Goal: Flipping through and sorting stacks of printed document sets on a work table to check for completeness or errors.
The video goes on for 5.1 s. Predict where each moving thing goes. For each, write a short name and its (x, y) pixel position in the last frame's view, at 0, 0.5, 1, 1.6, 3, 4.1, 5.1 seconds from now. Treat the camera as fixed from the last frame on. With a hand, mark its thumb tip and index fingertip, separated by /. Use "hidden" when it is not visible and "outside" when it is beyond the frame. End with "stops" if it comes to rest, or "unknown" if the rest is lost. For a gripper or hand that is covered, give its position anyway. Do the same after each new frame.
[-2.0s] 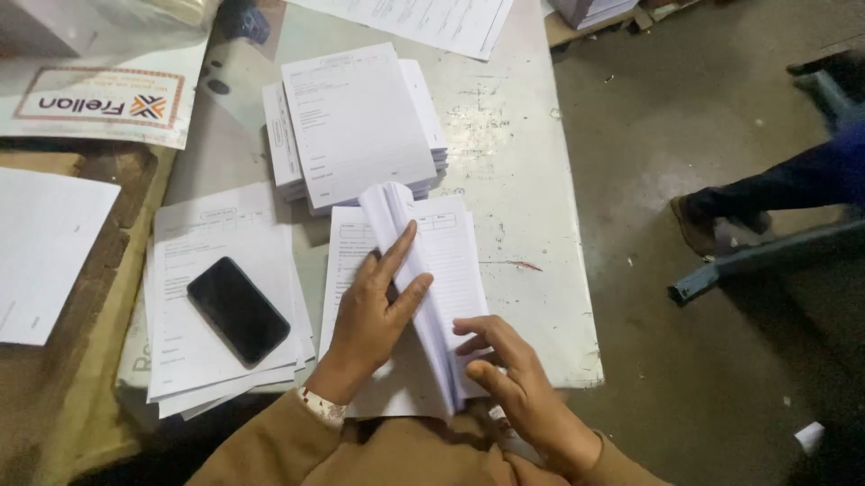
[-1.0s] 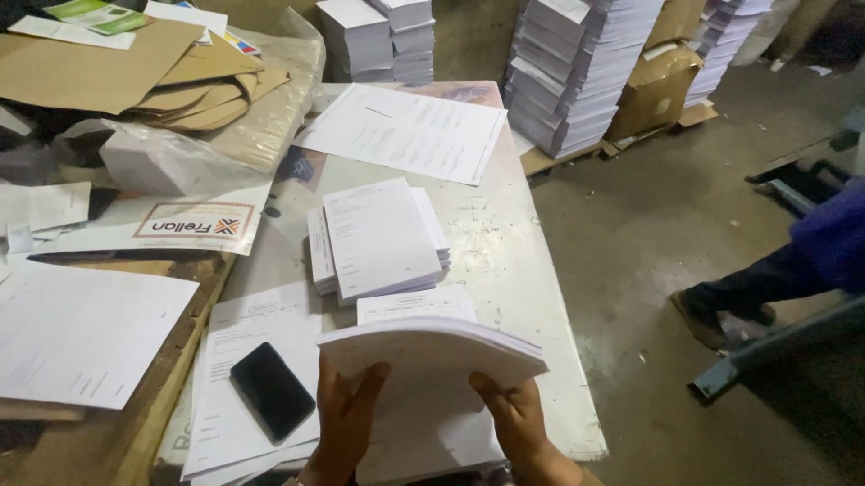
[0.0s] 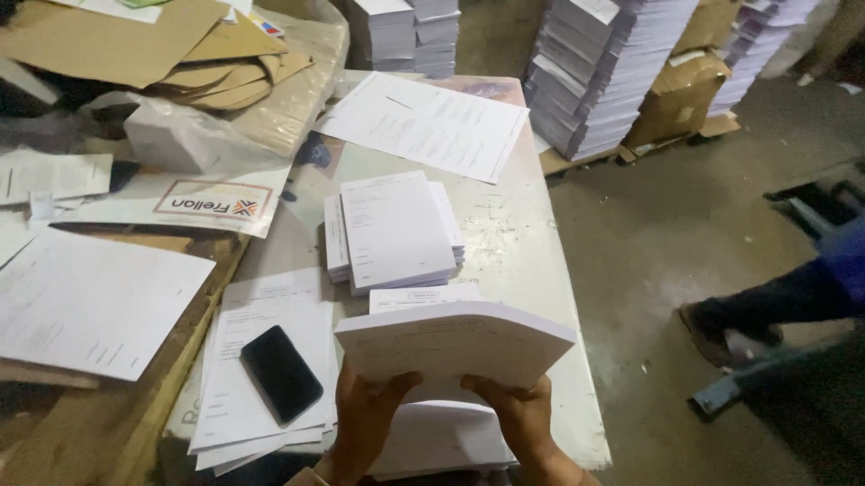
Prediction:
squared bundle of printed forms: (449, 358) (460, 366) (445, 336) (439, 350) (391, 211) stops
left hand: (420, 367)/(384, 326) (464, 349)/(447, 285) (371, 315)/(382, 287) (377, 370)/(361, 350) (361, 345)/(362, 346) (295, 350)/(239, 329) (422, 412)/(382, 367)
right hand: (466, 379)/(483, 354) (469, 389)/(480, 364) (537, 363)/(550, 335) (496, 365)/(504, 342) (449, 197)/(458, 208) (538, 434)/(536, 421) (495, 467)/(504, 428)

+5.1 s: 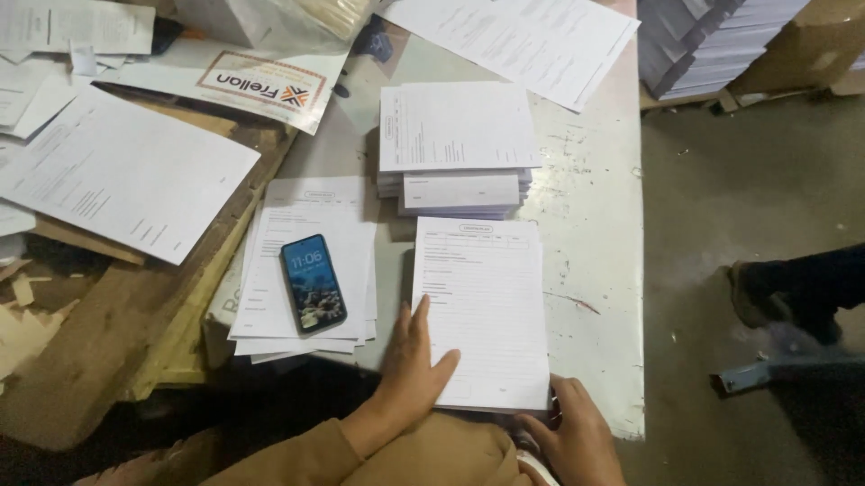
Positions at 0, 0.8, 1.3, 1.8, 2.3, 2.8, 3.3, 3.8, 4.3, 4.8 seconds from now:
left hand: (456, 351)/(420, 298) (506, 302)/(514, 293) (505, 301)/(512, 293) (505, 296)/(511, 286) (507, 289)/(509, 280) (506, 286)/(504, 269) (527, 309)/(492, 245) (520, 311)/(490, 247) (522, 305)/(492, 246) (520, 302)/(493, 244)
right hand: (522, 419)/(538, 383) (528, 412)/(549, 411) (532, 398)/(557, 415) (522, 391)/(544, 408) (514, 392)/(541, 409) (517, 392)/(539, 413) (515, 405)/(537, 423) (521, 411)/(535, 421) (515, 405)/(536, 420) (512, 409)/(537, 421)

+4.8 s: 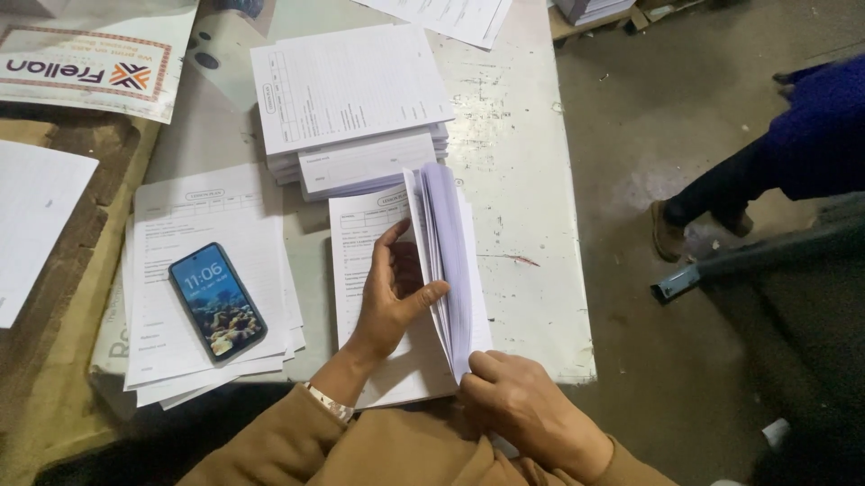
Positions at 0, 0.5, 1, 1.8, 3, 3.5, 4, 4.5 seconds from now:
left hand: (446, 284)/(409, 220) (428, 279)/(376, 205) (441, 278)/(435, 272) (449, 287)/(425, 272) (443, 284)/(430, 237) (449, 287)/(413, 226) stops

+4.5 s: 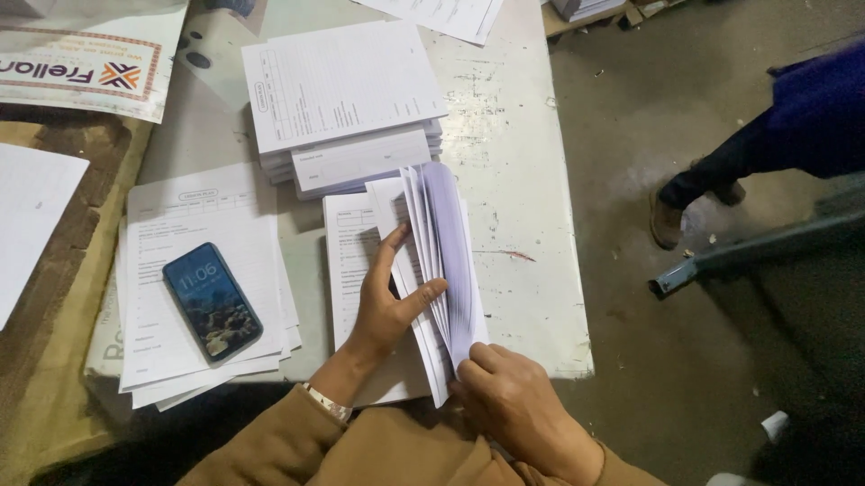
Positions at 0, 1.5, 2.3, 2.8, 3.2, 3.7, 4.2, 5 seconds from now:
left hand: (442, 282)/(405, 225) (444, 288)/(411, 228) (419, 283)/(412, 211) (448, 287)/(412, 224) (445, 285)/(411, 224) (430, 282)/(406, 221) (439, 279)/(423, 225) (446, 285)/(412, 222)
right hand: (463, 374)/(483, 393) (456, 373)/(480, 393) (453, 380)/(493, 379) (459, 372)/(480, 391) (459, 369)/(479, 390) (450, 379)/(481, 378) (461, 374)/(483, 391) (459, 373)/(481, 391)

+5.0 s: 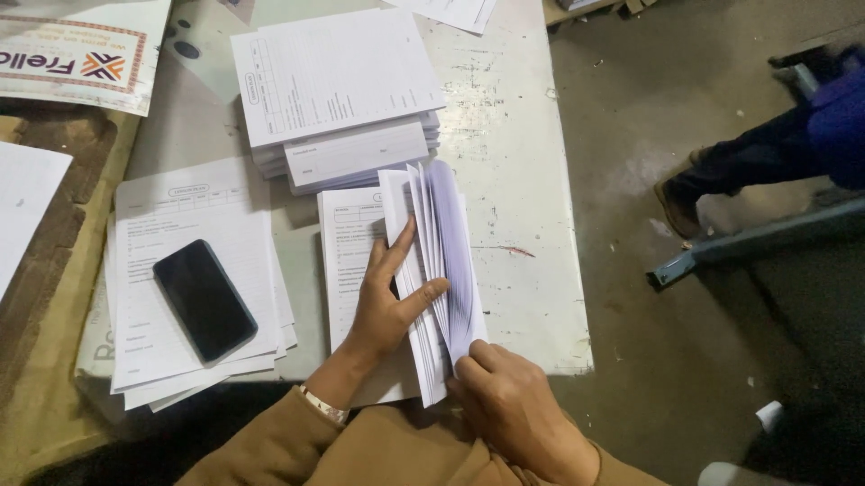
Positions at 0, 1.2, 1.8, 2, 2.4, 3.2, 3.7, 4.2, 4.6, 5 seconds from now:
left hand: (444, 283)/(409, 218) (445, 286)/(412, 221) (444, 284)/(412, 222) (444, 284)/(412, 221) (442, 283)/(411, 222) (405, 284)/(427, 230) (448, 276)/(410, 211) (443, 277)/(406, 214) (443, 278)/(407, 213) (412, 276)/(388, 205)

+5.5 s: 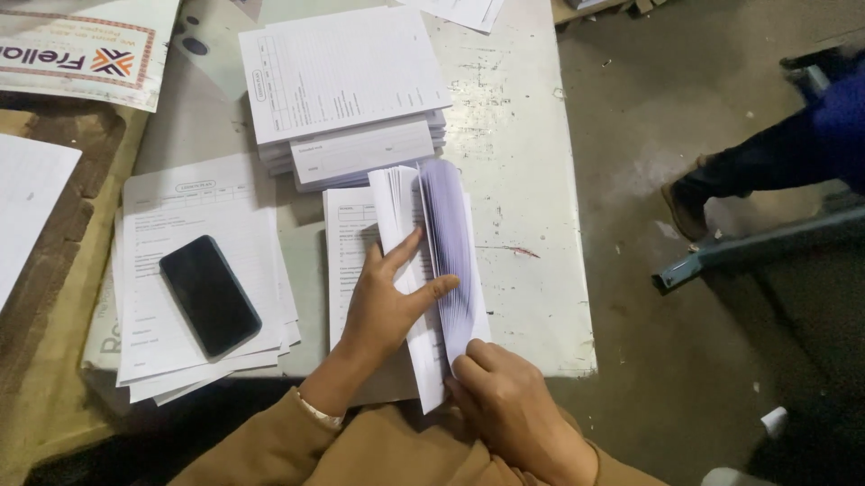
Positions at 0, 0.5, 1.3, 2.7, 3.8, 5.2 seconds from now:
left hand: (455, 281)/(417, 228) (448, 278)/(417, 228) (450, 279)/(422, 227) (444, 277)/(423, 229) (419, 281)/(411, 211) (424, 282)/(408, 213)
right hand: (456, 373)/(478, 390) (457, 375)/(480, 390) (457, 373)/(481, 391) (457, 372)/(479, 390) (450, 379)/(493, 381) (457, 374)/(500, 380)

